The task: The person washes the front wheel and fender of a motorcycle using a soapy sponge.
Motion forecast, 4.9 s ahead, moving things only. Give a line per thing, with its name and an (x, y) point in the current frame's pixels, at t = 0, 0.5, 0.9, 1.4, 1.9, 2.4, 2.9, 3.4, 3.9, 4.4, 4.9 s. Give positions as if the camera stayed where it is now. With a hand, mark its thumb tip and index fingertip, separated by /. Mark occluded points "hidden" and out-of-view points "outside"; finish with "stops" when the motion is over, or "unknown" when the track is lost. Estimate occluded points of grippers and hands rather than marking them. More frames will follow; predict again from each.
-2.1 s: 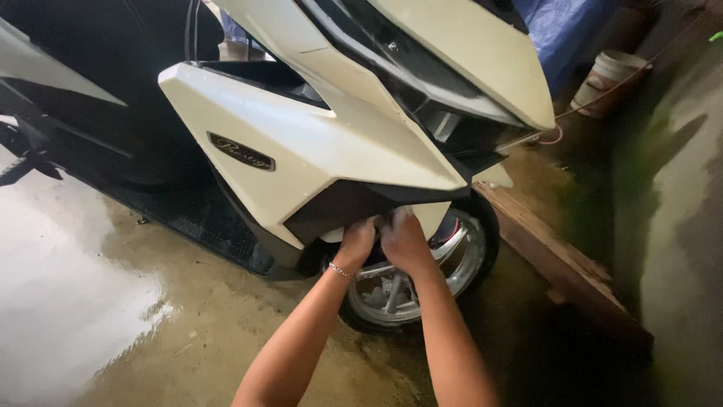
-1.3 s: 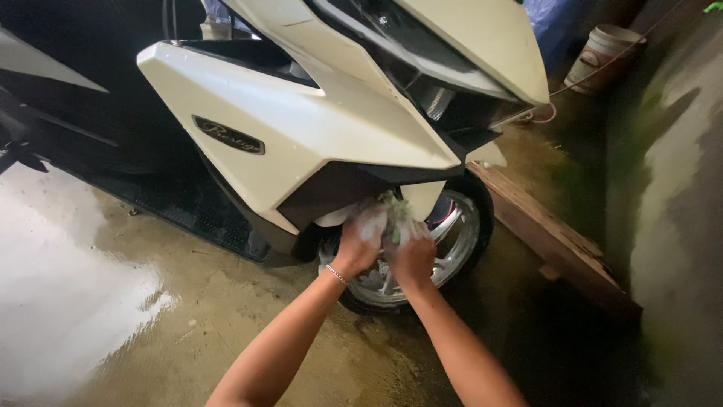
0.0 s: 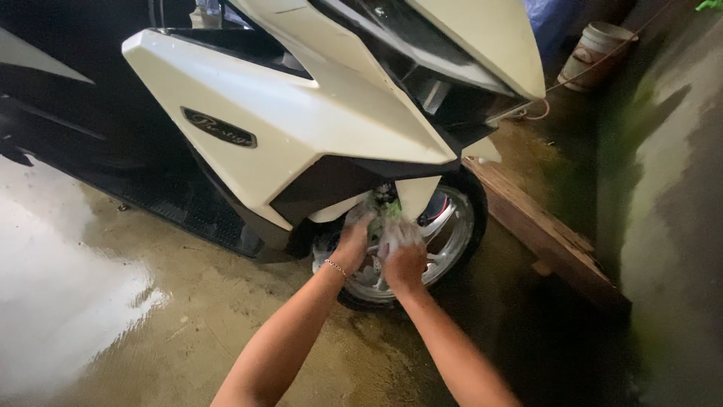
green soapy sponge cloth: (390, 217) (394, 229) (403, 231) (392, 231) (390, 226) (395, 218) (406, 207) (401, 213) (402, 209) (407, 209) (410, 203)
left hand: (373, 208)/(365, 213) (387, 220)/(380, 216) (392, 223)/(380, 223) (384, 216)/(383, 220) (383, 212)/(380, 212) (379, 217)/(372, 208) (391, 196)/(394, 193) (386, 202)/(373, 224) (390, 193)/(394, 183) (393, 207)/(383, 191) (402, 189)/(397, 184)
right hand: (385, 236)/(389, 221) (382, 247)/(401, 223) (396, 233)/(415, 213) (399, 234)/(410, 212) (388, 232)/(393, 221) (392, 227)/(403, 220) (403, 207)/(415, 194) (406, 206)/(417, 192) (406, 204)/(425, 184) (403, 210)/(421, 191) (406, 196)/(413, 199)

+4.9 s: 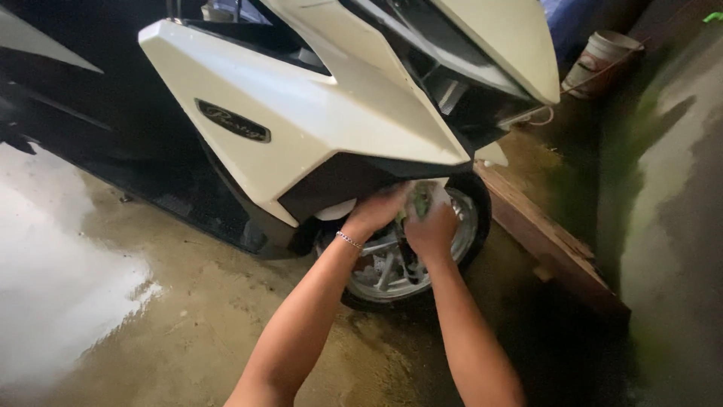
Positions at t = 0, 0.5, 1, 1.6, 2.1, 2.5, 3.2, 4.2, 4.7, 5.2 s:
green soapy sponge cloth: (417, 202) (402, 210) (394, 212) (390, 199) (389, 202) (385, 219) (390, 223) (382, 225) (383, 214) (382, 213)
left hand: (409, 189)/(404, 184) (401, 211)/(396, 207) (384, 211)/(379, 210) (391, 211)/(383, 207) (383, 205)/(377, 207) (371, 203)/(363, 201) (384, 212)/(381, 199) (374, 202)/(378, 193) (379, 207)/(373, 196) (375, 209)/(381, 191)
right hand: (415, 195)/(421, 198) (409, 215)/(415, 208) (408, 216)/(412, 210) (396, 225)/(404, 203) (396, 223)/(405, 196) (395, 226)/(405, 212) (397, 226)/(403, 214) (398, 222)/(402, 206) (399, 223)/(401, 210) (395, 220)/(394, 219)

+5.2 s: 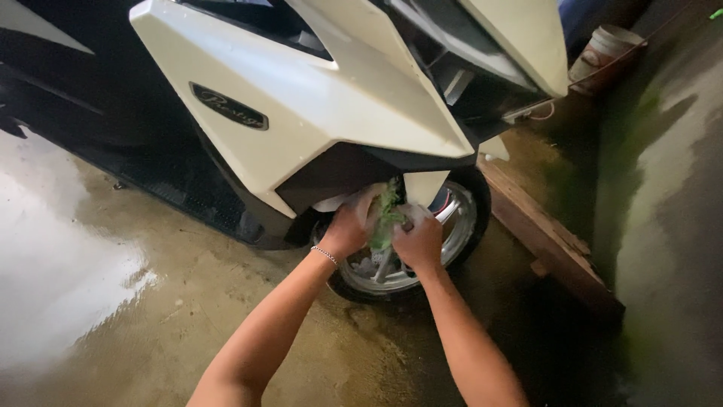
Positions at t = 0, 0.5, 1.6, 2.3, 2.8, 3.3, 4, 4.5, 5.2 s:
green soapy sponge cloth: (385, 215) (399, 207) (393, 213) (389, 218) (387, 215) (399, 214) stops
left hand: (378, 211)/(384, 192) (387, 213)/(398, 187) (392, 223)/(378, 206) (381, 201)/(376, 197) (384, 205)/(379, 198) (398, 218)/(407, 195) (394, 211)/(395, 197) (387, 216)/(387, 195) (395, 207)/(397, 196)
right hand: (398, 222)/(398, 221) (404, 218)/(407, 225) (400, 222)/(407, 230) (396, 219)/(406, 232) (398, 220)/(407, 232) (401, 222)/(411, 201) (405, 224)/(408, 201) (409, 225)/(409, 198) (404, 224)/(406, 210)

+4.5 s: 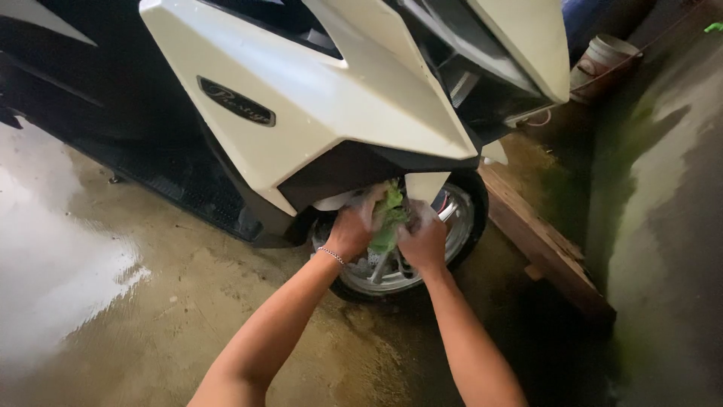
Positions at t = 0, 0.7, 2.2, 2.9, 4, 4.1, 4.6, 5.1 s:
green soapy sponge cloth: (389, 215) (394, 217) (385, 243) (388, 230) (390, 206) (389, 205) (387, 213) (384, 218)
left hand: (383, 215)/(384, 194) (392, 206)/(395, 196) (395, 206)/(402, 198) (382, 201)/(380, 192) (388, 213)/(386, 205) (390, 215)/(386, 203) (389, 212)/(384, 186) (384, 207)/(376, 178)
right hand: (405, 225)/(406, 198) (401, 223)/(403, 209) (397, 218)/(409, 205) (403, 215)/(409, 208) (398, 213)/(402, 203) (398, 211)/(403, 200) (396, 211)/(395, 203) (389, 220)/(400, 208)

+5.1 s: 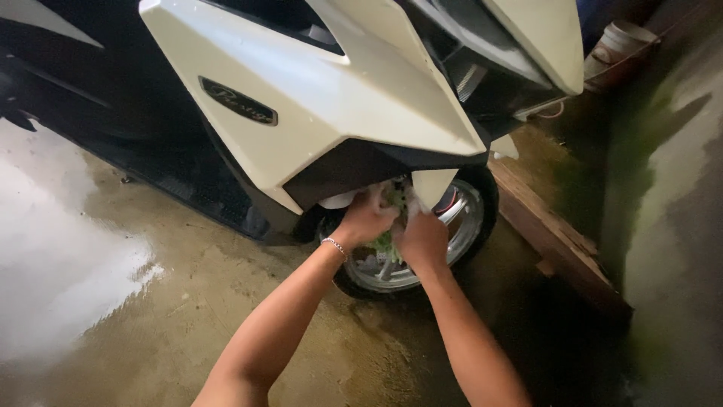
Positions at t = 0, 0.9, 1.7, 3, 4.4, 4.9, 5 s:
green soapy sponge cloth: (391, 215) (395, 235) (395, 192) (400, 198) (392, 205) (393, 214) (393, 213)
left hand: (391, 203)/(383, 173) (396, 204)/(392, 180) (388, 201)/(381, 191) (395, 207)/(398, 178) (412, 245)/(400, 220) (405, 235)/(385, 216) (405, 227)/(387, 209)
right hand: (396, 216)/(407, 205) (412, 195)/(412, 182) (384, 215)/(403, 230) (393, 224)/(401, 194) (391, 242)/(393, 246) (388, 250)/(392, 251) (393, 241)/(399, 230)

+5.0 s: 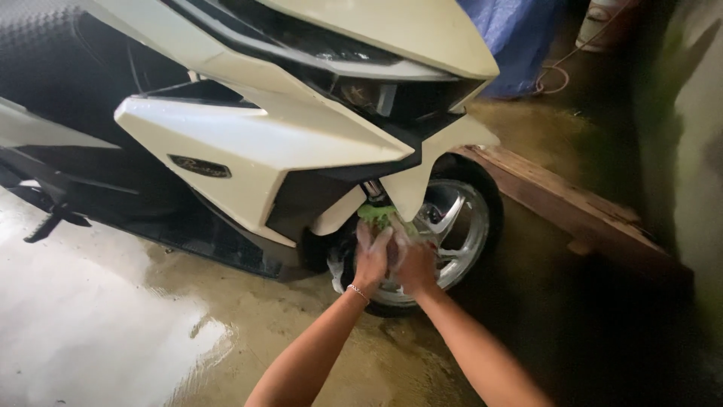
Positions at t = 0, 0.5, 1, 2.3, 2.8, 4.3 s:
green soapy sponge cloth: (382, 219) (396, 242) (399, 239) (401, 233) (402, 236) (401, 253)
left hand: (393, 229)/(377, 217) (387, 240)/(385, 238) (389, 237)/(386, 230) (395, 220)/(388, 224) (405, 232)/(402, 225) (400, 239)/(389, 227)
right hand: (386, 245)/(391, 233) (407, 231)/(408, 222) (403, 231)/(407, 211) (415, 217)/(406, 212) (415, 222)/(415, 240) (401, 264)/(407, 262)

